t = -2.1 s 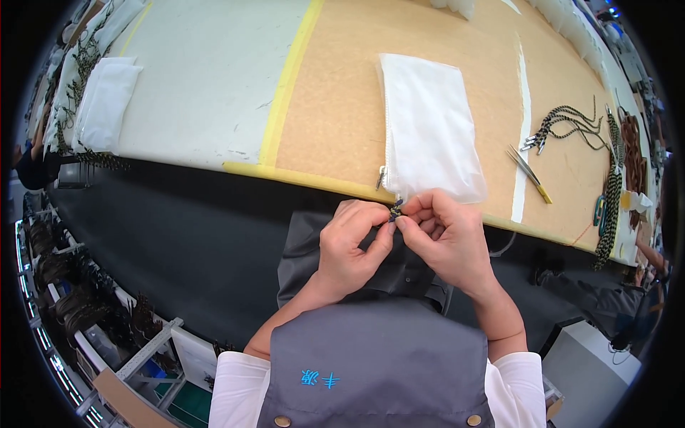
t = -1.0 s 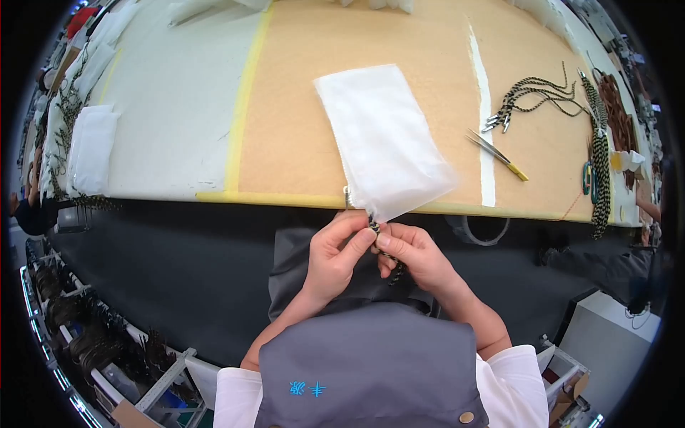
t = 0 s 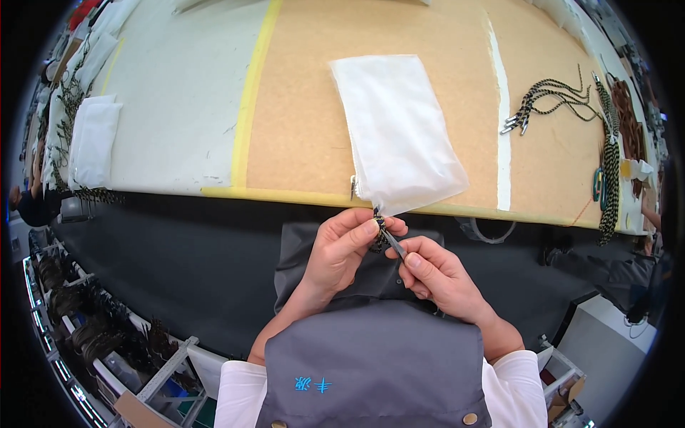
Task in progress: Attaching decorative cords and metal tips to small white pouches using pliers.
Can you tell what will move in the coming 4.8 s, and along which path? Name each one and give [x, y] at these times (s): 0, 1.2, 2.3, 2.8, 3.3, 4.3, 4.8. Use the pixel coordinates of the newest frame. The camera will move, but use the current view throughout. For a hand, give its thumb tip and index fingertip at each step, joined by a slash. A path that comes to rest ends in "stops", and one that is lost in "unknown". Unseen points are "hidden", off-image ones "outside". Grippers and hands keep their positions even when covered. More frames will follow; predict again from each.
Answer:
white zippered pouch: [397, 133] [399, 130] [400, 133] [400, 133] [397, 122] stops
black and yellow braided cord: [379, 233] [381, 234] [380, 231] [382, 233] [373, 218] [371, 219] [366, 218]
metal tweezers with yellow grip: [401, 253] [403, 242] [401, 242] [402, 243] [394, 234] [395, 236] [389, 232]
left hand: [369, 224]/[385, 218] [367, 216]/[389, 216] [365, 213]/[397, 217] [370, 215]/[397, 218] [353, 203]/[386, 206] [354, 204]/[384, 208] [344, 199]/[382, 200]
right hand: [411, 255]/[391, 255] [408, 247]/[401, 238] [402, 243]/[395, 234] [407, 242]/[396, 244] [400, 239]/[385, 227] [397, 230]/[379, 239] [392, 235]/[385, 226]

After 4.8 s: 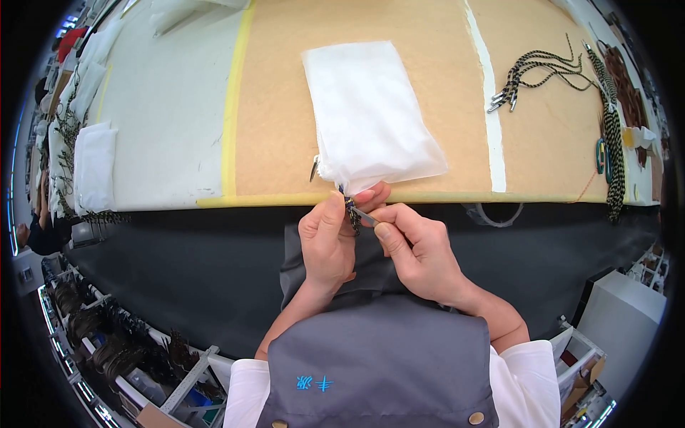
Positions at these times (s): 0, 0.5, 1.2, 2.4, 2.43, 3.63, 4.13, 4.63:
black and yellow braided cord: [352, 214] [355, 218] [371, 218] [367, 217] [367, 217] [367, 224] [365, 219] [361, 219]
metal tweezers with yellow grip: [380, 226] [379, 233] [392, 223] [393, 231] [392, 230] [391, 237] [391, 228] [392, 236]
left hand: [328, 197]/[368, 194] [331, 194]/[372, 199] [351, 198]/[383, 201] [344, 196]/[377, 205] [343, 196]/[377, 205] [335, 193]/[379, 188] [339, 194]/[372, 195] [334, 194]/[369, 197]
right hand: [381, 229]/[374, 221] [381, 232]/[363, 247] [392, 227]/[387, 218] [396, 240]/[380, 246] [394, 241]/[381, 243] [396, 243]/[381, 255] [394, 233]/[390, 225] [400, 239]/[375, 244]

